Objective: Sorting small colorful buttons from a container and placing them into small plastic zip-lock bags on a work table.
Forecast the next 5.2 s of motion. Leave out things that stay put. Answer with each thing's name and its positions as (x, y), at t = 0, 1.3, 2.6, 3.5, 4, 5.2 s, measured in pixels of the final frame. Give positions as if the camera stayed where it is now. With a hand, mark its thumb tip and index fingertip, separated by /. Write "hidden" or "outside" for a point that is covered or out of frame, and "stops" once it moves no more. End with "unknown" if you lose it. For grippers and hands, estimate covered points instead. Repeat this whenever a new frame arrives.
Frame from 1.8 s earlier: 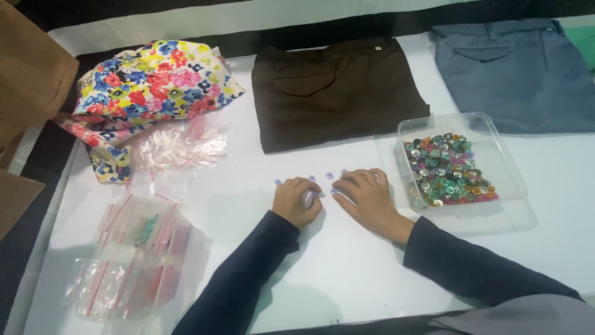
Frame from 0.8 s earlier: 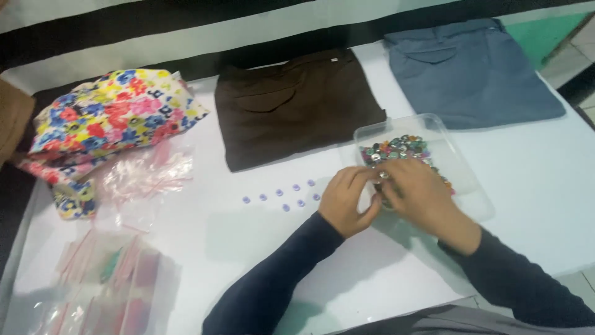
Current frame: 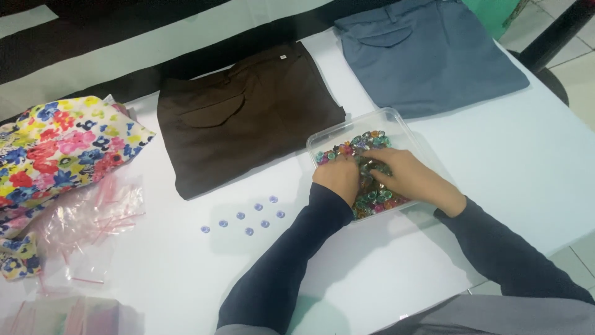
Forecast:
small purple button: hidden hidden hidden (258, 206) hidden (231, 232)
left hand: (348, 175)/(346, 171) (360, 163)/(361, 153) (358, 166)/(359, 158) (261, 217)/(259, 205) (234, 237)/(234, 227) (235, 238)/(230, 227)
right hand: (373, 171)/(363, 154) (379, 162)/(360, 147) (367, 185)/(366, 176) (267, 216)/(263, 208) (243, 236)/(242, 225) (241, 236)/(242, 224)

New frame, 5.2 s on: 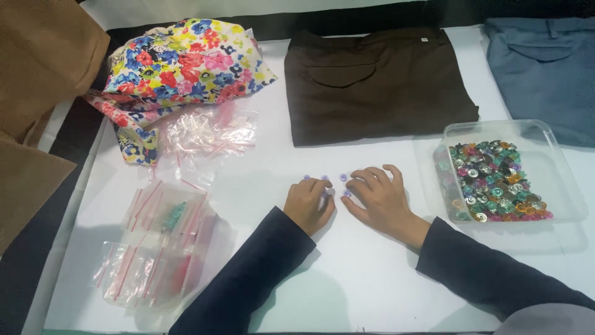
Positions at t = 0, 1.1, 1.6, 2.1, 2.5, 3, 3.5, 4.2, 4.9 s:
small purple button: hidden hidden hidden hidden hidden hidden hidden (372, 196) (317, 192)
left hand: (331, 198)/(333, 186) (480, 196)/(487, 167) (469, 192)/(468, 179) (486, 178)/(488, 154) (503, 174)/(508, 148) (504, 175)/(497, 170) (501, 168)/(503, 160) (351, 198)/(355, 193) (315, 193)/(316, 187)
right hand: (343, 198)/(346, 187) (486, 199)/(490, 160) (509, 199)/(482, 164) (497, 176)/(490, 155) (505, 175)/(490, 160) (495, 183)/(480, 162) (507, 163)/(501, 157) (369, 203)/(364, 194) (335, 195)/(333, 187)

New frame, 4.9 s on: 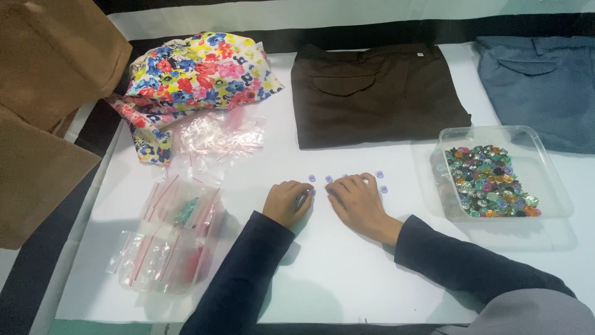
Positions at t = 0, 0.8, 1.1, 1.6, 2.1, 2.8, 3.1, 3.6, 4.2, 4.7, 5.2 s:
small clear zip-lock bag with red seal: hidden hidden (248, 141) (254, 140) (275, 148) (320, 157) (320, 174) (316, 178) (312, 175) stops
left hand: (311, 196)/(312, 190) (276, 177)/(271, 160) (250, 158)/(240, 144) (257, 152)/(252, 142) (281, 158)/(275, 135) (322, 176)/(325, 170) (326, 186)/(325, 165) (330, 188)/(317, 159) (325, 178)/(309, 156) stops
right hand: (330, 197)/(329, 189) (292, 186)/(287, 173) (261, 157)/(252, 141) (262, 148)/(263, 149) (291, 145)/(290, 143) (330, 165)/(321, 166) (328, 166)/(320, 168) (324, 168)/(323, 172) (325, 178)/(326, 164) (325, 179)/(318, 169) (321, 176)/(319, 180)

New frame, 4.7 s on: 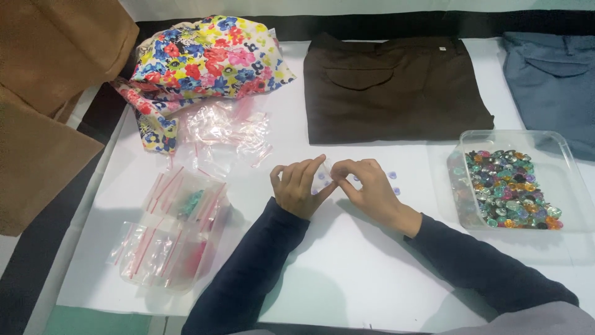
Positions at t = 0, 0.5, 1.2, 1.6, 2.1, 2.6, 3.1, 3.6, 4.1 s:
small clear zip-lock bag with red seal: (322, 177) (322, 177) (317, 175) (290, 161) (294, 162) (304, 169) (287, 162) (310, 172) (298, 169)
small purple button: (314, 193) (314, 193) (314, 193) (314, 193) (325, 185) (339, 176) hidden hidden hidden
left hand: (335, 178)/(323, 157) (337, 177)/(321, 156) (336, 177)/(323, 155) (306, 156)/(284, 137) (312, 167)/(289, 139) (323, 175)/(302, 144) (308, 163)/(279, 137) (329, 175)/(305, 148) (321, 168)/(287, 145)
right hand: (337, 181)/(330, 171) (333, 178)/(330, 183) (328, 184)/(324, 181) (329, 181)/(325, 173) (316, 205)/(316, 199) (340, 179)/(340, 165) (322, 169)/(319, 161) (329, 151)/(328, 140) (330, 165)/(325, 158)

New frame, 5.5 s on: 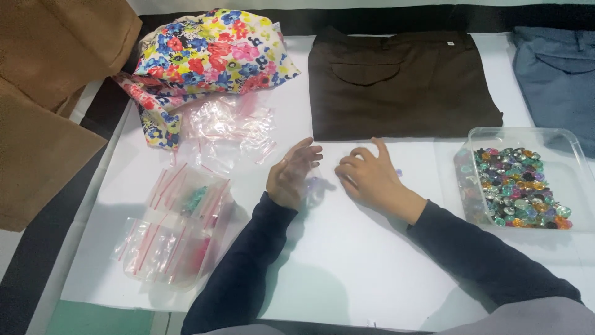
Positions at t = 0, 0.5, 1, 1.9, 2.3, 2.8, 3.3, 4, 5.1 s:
small clear zip-lock bag with red seal: (305, 179) (322, 186) (304, 177) (327, 182) (323, 170) (331, 177) (328, 179) (323, 179) (324, 166)
left hand: (288, 158)/(310, 139) (319, 175)/(342, 162) (280, 158)/(311, 140) (344, 189)/(335, 151) (339, 180)/(320, 144) (347, 186)/(335, 156) (347, 185)/(328, 156) (343, 182)/(320, 156) (341, 165)/(316, 143)
right hand: (342, 180)/(340, 173) (339, 161)/(335, 151) (350, 160)/(350, 153) (336, 173)/(330, 166) (353, 152)/(349, 149) (356, 181)/(354, 174) (355, 160)/(350, 151) (361, 157)/(364, 152) (382, 192)/(376, 179)

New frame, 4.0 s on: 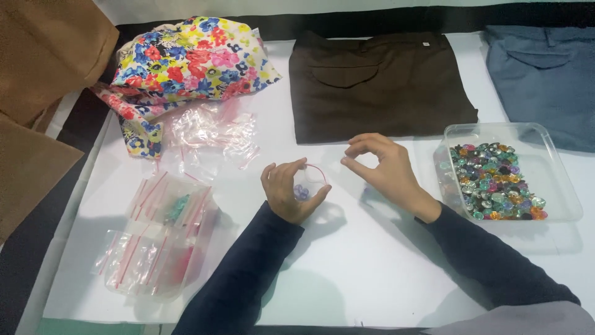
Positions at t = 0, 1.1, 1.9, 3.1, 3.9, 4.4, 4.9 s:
small clear zip-lock bag with red seal: (309, 182) (309, 169) (330, 187) (317, 177) (333, 186) (352, 171) (353, 164)
left hand: (328, 184)/(304, 160) (326, 168)/(300, 147) (349, 189)/(328, 164) (335, 181)/(310, 156) (351, 193)/(330, 164) (345, 183)/(344, 172) (351, 190)/(344, 168)
right hand: (343, 159)/(346, 154) (367, 193)/(361, 180) (362, 165)/(361, 156) (387, 189)/(380, 177) (331, 196)/(339, 157) (359, 158)/(353, 157) (354, 166)/(351, 166)

